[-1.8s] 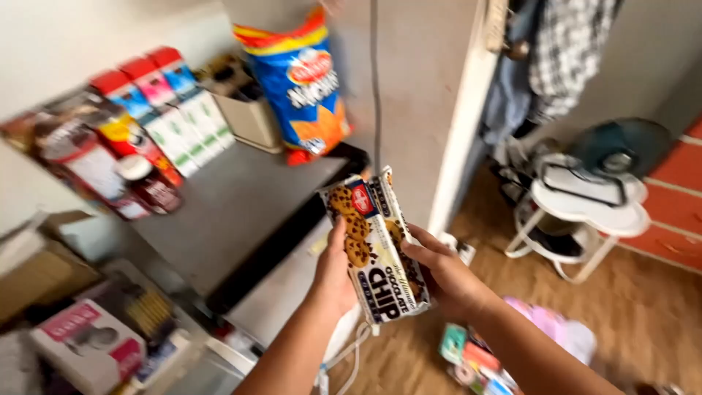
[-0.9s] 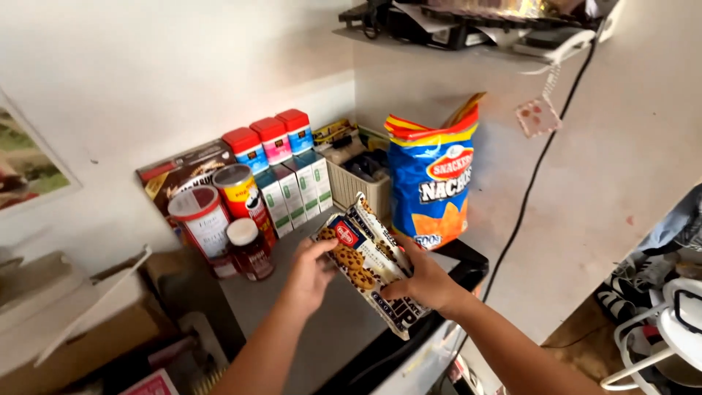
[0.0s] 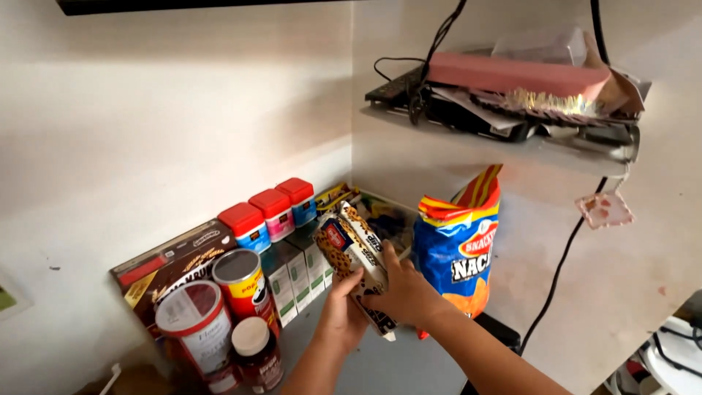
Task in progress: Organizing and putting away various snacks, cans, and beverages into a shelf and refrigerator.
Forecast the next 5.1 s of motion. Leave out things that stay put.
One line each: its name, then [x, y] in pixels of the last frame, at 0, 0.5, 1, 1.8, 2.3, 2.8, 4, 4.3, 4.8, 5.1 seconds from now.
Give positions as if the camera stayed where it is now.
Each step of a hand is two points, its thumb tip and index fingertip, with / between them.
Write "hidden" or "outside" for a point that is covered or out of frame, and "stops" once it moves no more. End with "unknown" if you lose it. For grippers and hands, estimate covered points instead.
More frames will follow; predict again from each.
chocolate chip cookie packs: [358, 263] [352, 187] [374, 167] [376, 179] [384, 190] [384, 191] [387, 188] [386, 189] [384, 193] [378, 191]
left hand: [360, 267]/[356, 253] [334, 202]/[319, 191] [347, 185]/[335, 167] [356, 194]/[363, 167] [359, 185]/[368, 165] [355, 193]/[357, 165] [361, 192]/[358, 165] [361, 192]/[360, 166] [360, 200]/[361, 173] [364, 213]/[366, 186]
right hand: [367, 304]/[392, 240] [364, 210]/[373, 175] [388, 184]/[396, 149] [384, 196]/[387, 166] [417, 194]/[412, 177] [413, 200]/[413, 198] [415, 204]/[418, 198] [414, 203]/[412, 203] [414, 197]/[402, 194] [407, 210]/[401, 206]

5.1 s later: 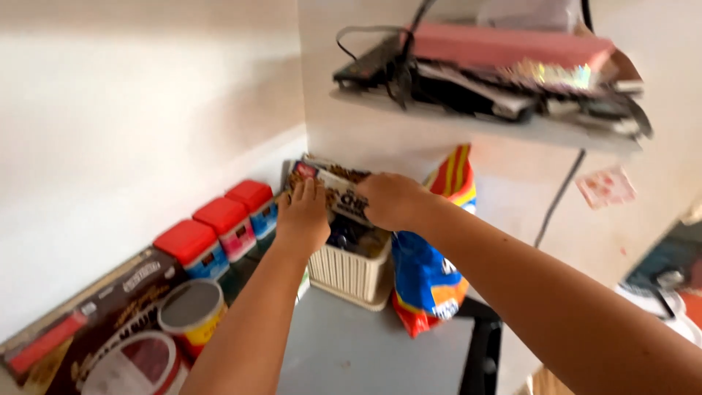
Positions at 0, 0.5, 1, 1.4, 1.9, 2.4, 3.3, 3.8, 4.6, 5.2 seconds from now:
chocolate chip cookie packs: [336, 189] [345, 207] [345, 207] hidden hidden hidden hidden hidden hidden hidden
left hand: [319, 214]/[318, 182] [367, 287]/[353, 245] outside/[558, 340] outside outside outside outside outside outside outside
right hand: [373, 209]/[364, 203] [407, 304]/[387, 253] outside/[631, 383] outside outside outside outside outside outside outside

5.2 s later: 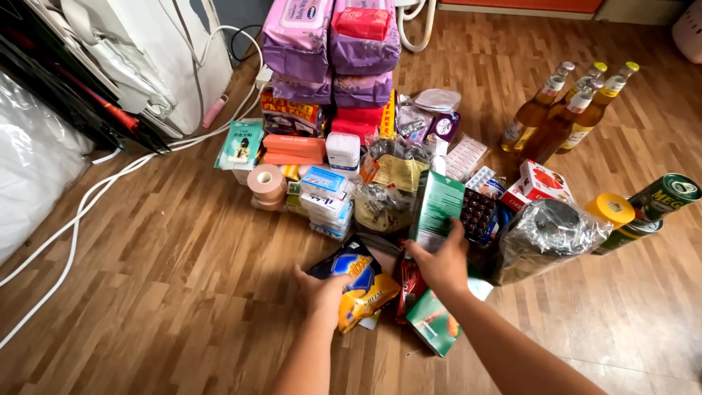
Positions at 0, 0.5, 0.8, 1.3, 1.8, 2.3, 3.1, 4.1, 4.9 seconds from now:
navy and yellow Piattos bag: [355, 283] [331, 274] [301, 278] [263, 283] [260, 275] [309, 235] [303, 317] [310, 305] [318, 303]
cheese powder pouch: [380, 259] [380, 259] [380, 259] [309, 291] [313, 255] [358, 285] [323, 315] [333, 297] [358, 301]
red Nips packet: [409, 285] [409, 285] [409, 285] [409, 285] [409, 285] [409, 285] [407, 308] [414, 253] [434, 270]
green Pepero box: [438, 214] [439, 242] stops
left hand: [348, 276]/[296, 264] [329, 268]/[283, 235] [300, 270]/[254, 238] [263, 279]/[218, 248] [249, 263]/[256, 258] [348, 252]/[342, 245] [327, 274]/[324, 269] [330, 261]/[327, 256] [338, 259]/[333, 255]
right hand: [410, 244]/[457, 218] [427, 294]/[400, 277] [396, 304]/[381, 290] [361, 292]/[328, 270] [363, 236]/[372, 227] [363, 237]/[360, 244] [421, 299]/[398, 277] [423, 221]/[416, 217] [428, 254]/[428, 255]

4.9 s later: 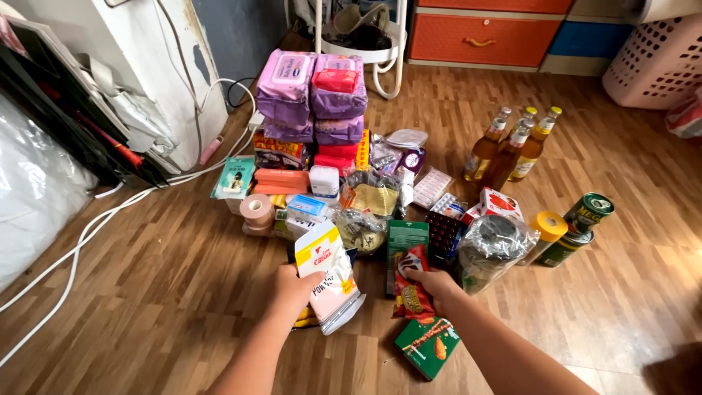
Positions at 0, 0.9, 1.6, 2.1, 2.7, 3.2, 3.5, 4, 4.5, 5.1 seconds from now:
navy and yellow Piattos bag: [305, 316] [325, 313] [321, 316] [306, 324] [306, 325] [324, 331] [311, 335] [307, 335] [290, 321] [300, 303]
cheese powder pouch: [329, 275] [345, 266] [339, 275] [325, 282] [321, 279] [308, 270] [311, 282] [305, 282] [286, 272] [284, 248]
red Nips packet: [411, 283] [395, 326] [400, 291] [364, 308] stops
green Pepero box: [407, 241] [407, 241] [407, 241] [399, 260] [375, 245] [321, 269] [347, 301] [351, 293] [329, 273] [330, 265]
green Pepero box: [430, 341] [430, 341] [430, 341] [430, 341] [430, 341] [430, 341] [423, 346] [407, 318] [399, 303] [387, 234]
left hand: [322, 276]/[318, 273] [340, 264]/[340, 262] [332, 270]/[332, 269] [320, 278]/[320, 277] [310, 269]/[312, 276] [337, 276]/[327, 282] [336, 288]/[333, 279] [330, 288]/[326, 280] [311, 272]/[307, 268] [315, 249]/[310, 242]
right hand: [406, 269]/[406, 272] [355, 267]/[374, 238] [399, 298]/[410, 292] [403, 277]/[426, 261] [387, 273]/[405, 253] [331, 307]/[343, 272] [413, 304]/[429, 284] [378, 325]/[420, 282] [394, 315]/[427, 280] [399, 230]/[404, 205]

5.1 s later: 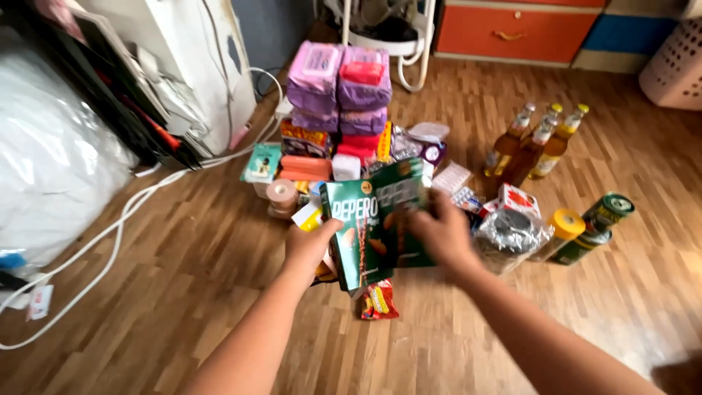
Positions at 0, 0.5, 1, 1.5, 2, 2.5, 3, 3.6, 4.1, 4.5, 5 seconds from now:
navy and yellow Piattos bag: [322, 270] [315, 199] outside hidden hidden hidden hidden hidden hidden hidden hidden
cheese powder pouch: [310, 222] [297, 138] outside hidden hidden hidden hidden hidden hidden hidden hidden
green Pepero box: [353, 233] [336, 160] outside hidden hidden hidden hidden hidden outside outside outside
green Pepero box: [403, 214] [383, 128] hidden hidden hidden hidden hidden hidden hidden hidden hidden
left hand: [338, 224]/[334, 218] [336, 139]/[328, 132] outside unknown
right hand: [413, 212]/[420, 190] [396, 126]/[384, 125] outside unknown

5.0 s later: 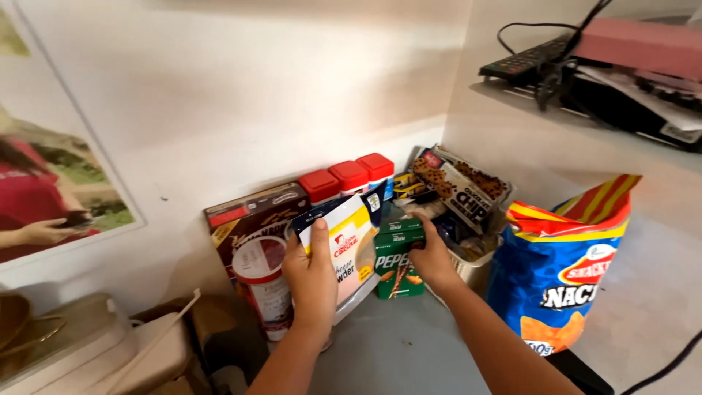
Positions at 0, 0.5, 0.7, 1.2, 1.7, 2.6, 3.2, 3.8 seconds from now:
navy and yellow Piattos bag: [367, 206] [367, 210] [370, 217] [398, 227] [419, 237] [438, 187] [437, 181] [446, 181]
cheese powder pouch: [346, 251] [342, 256] [343, 261] [363, 264] [375, 262] [367, 248] [367, 247] [372, 248]
green Pepero box: [399, 267] [396, 265] [398, 264] hidden hidden [405, 239] stops
left hand: [318, 224]/[322, 224] [316, 223]/[323, 231] [316, 225]/[324, 233] [335, 219]/[346, 234] [342, 214]/[351, 232] [330, 202]/[340, 213] [340, 203]/[351, 223] [348, 204]/[353, 230]
right hand: [413, 253]/[414, 215] [418, 241]/[400, 213] [423, 241]/[405, 211] [406, 224]/[398, 210] [430, 214]/[433, 208] [476, 163]/[490, 160] [461, 158]/[475, 152] [442, 202]/[493, 172]

